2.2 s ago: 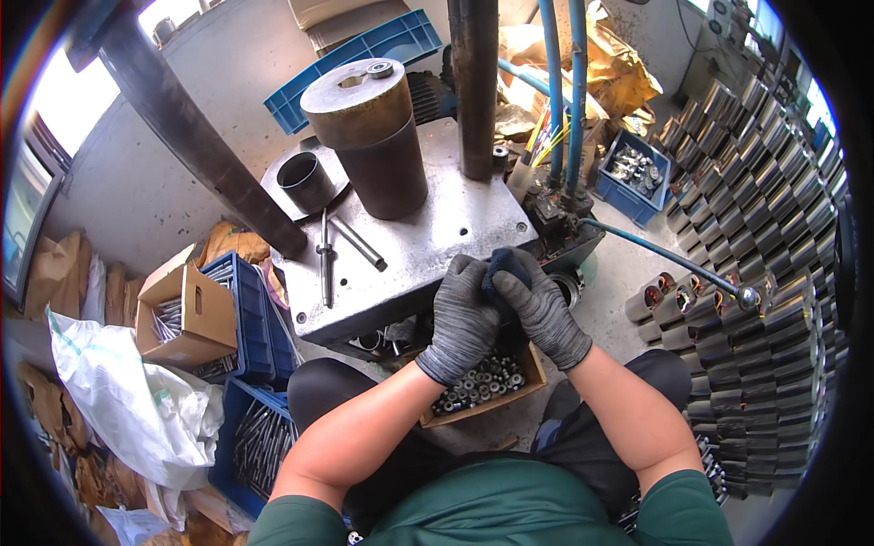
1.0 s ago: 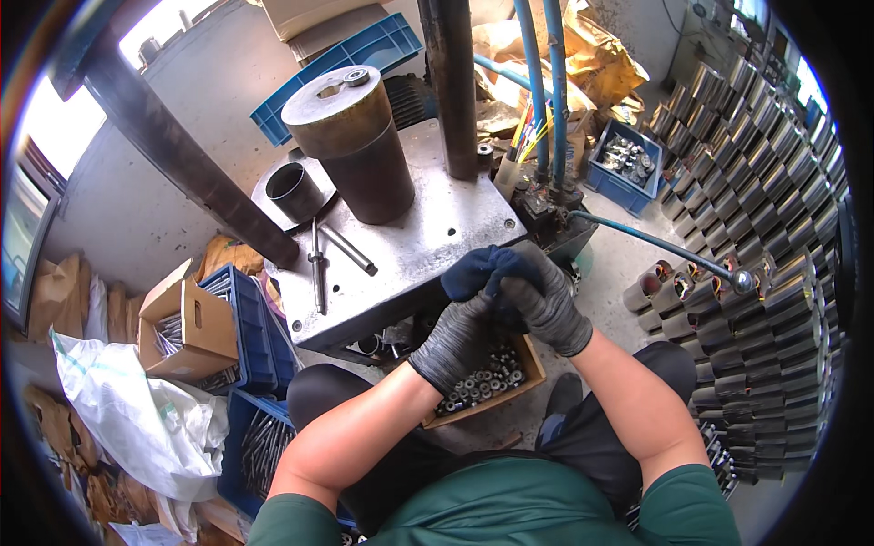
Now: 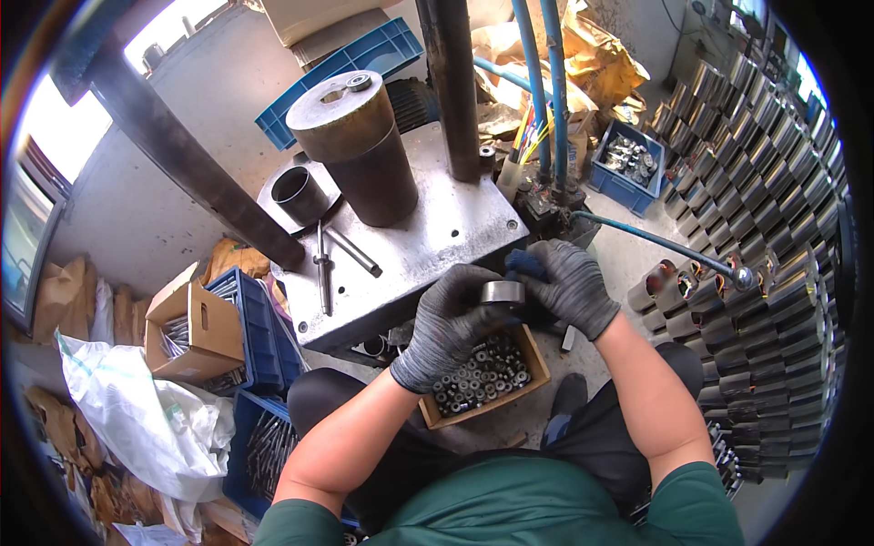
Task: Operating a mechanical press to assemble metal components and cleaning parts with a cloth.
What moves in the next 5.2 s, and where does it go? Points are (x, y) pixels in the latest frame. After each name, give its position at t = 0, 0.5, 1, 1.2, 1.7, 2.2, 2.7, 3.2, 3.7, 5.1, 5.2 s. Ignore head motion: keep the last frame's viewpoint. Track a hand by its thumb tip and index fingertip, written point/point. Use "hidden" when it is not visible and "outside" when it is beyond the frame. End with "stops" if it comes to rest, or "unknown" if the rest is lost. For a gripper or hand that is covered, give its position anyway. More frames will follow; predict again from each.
dark blue cloth: (526, 270) (514, 266) (509, 246) (482, 270) (517, 261) (522, 280) (516, 289) (499, 286) (518, 274) (521, 304) (512, 288)
round metal rotor with holes: (503, 293) (494, 289) (468, 263) (483, 277) (528, 320) (498, 305) (459, 278) (463, 276) (467, 273) (501, 301) (470, 273)
left hand: (509, 311)/(497, 282) (507, 308)/(496, 278) (455, 261)/(470, 248) (471, 267)/(491, 270) (528, 322)/(524, 295) (510, 318)/(499, 292) (478, 287)/(457, 260) (489, 301)/(478, 277) (472, 283)/(465, 259) (498, 317)/(492, 289) (458, 281)/(470, 267)
right hand: (519, 277)/(528, 252) (510, 282)/(509, 260) (526, 258)/(531, 220) (478, 302)/(489, 239) (518, 269)/(521, 247) (506, 294)/(512, 266) (509, 293)/(517, 264) (496, 283)/(493, 271) (511, 288)/(519, 259) (508, 293)/(515, 262) (504, 303)/(511, 270)

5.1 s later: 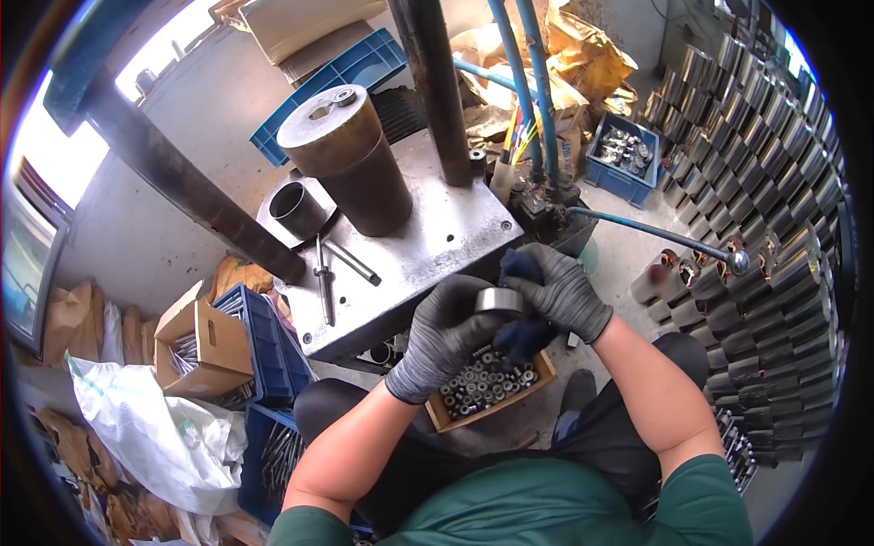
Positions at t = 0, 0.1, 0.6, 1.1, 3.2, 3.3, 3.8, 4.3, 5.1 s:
dark blue cloth: (523, 303) (514, 288) (516, 326) (533, 338) stops
round metal rotor with holes: (500, 302) (463, 277) (425, 259) (428, 266) (319, 93) (320, 95) (310, 99) stops
stepped metal shaft with collar: (324, 278) (324, 278) (324, 278) (324, 278) (324, 278) (324, 278) (323, 275) (281, 242) (298, 66)
blue lever with metal ball knob: (660, 231) (660, 231) (660, 231) (660, 231) (660, 231) (660, 231) (660, 231) (660, 231) (642, 227)
left hand: (496, 318)/(490, 290) (454, 285)/(466, 270) (418, 256)/(438, 256) (424, 251)/(440, 250) (324, 118)/(317, 111) (322, 121)/(315, 113) (334, 282)/(313, 276) (316, 260)/(314, 253) (322, 85)/(316, 80)
right hand: (507, 293)/(513, 262) (505, 303)/(510, 271) (495, 289)/(493, 251) (450, 278)/(447, 234) (468, 317)/(464, 301) (468, 318)/(464, 300) (484, 323)/(479, 314) (545, 312)/(540, 293) (648, 267)/(647, 229)

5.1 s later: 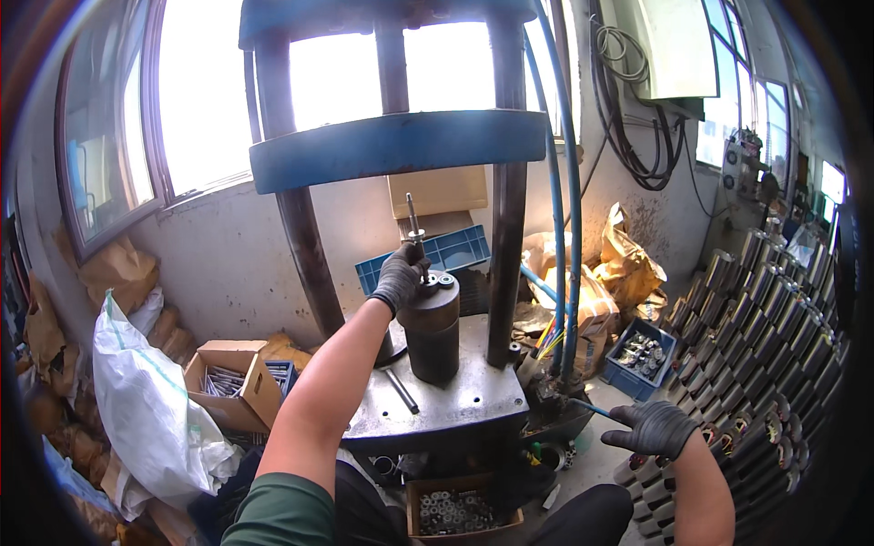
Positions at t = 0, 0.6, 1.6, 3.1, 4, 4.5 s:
stepped metal shaft with collar: (415, 235) (423, 240) (405, 241) (414, 270) hidden hidden
straight steel tube: (402, 390) (402, 390) (378, 387) (411, 213) (422, 212) (419, 212)
left hand: (428, 260)/(425, 254) (432, 268)/(426, 262) (385, 383)/(384, 383) (423, 234)/(422, 238) (431, 235)/(432, 240) (429, 235)/(432, 239)
right hand: (604, 440)/(617, 417) (610, 440)/(621, 416) (611, 416)/(624, 400) (618, 415)/(631, 403) (623, 422)/(634, 406) (626, 424)/(636, 407)

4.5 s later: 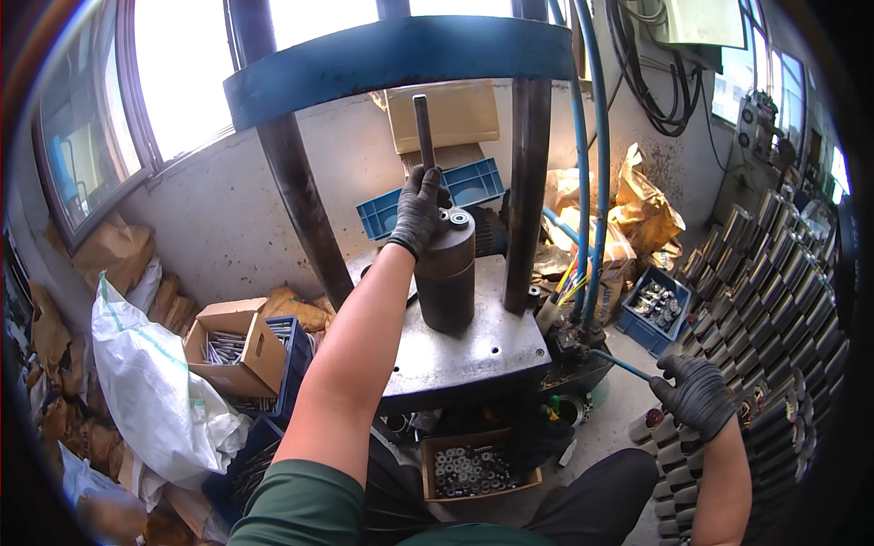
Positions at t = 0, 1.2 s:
blue lever with metal ball knob: (636, 373) (633, 398)
right hand: (657, 384)/(666, 365) (645, 451)/(655, 451)

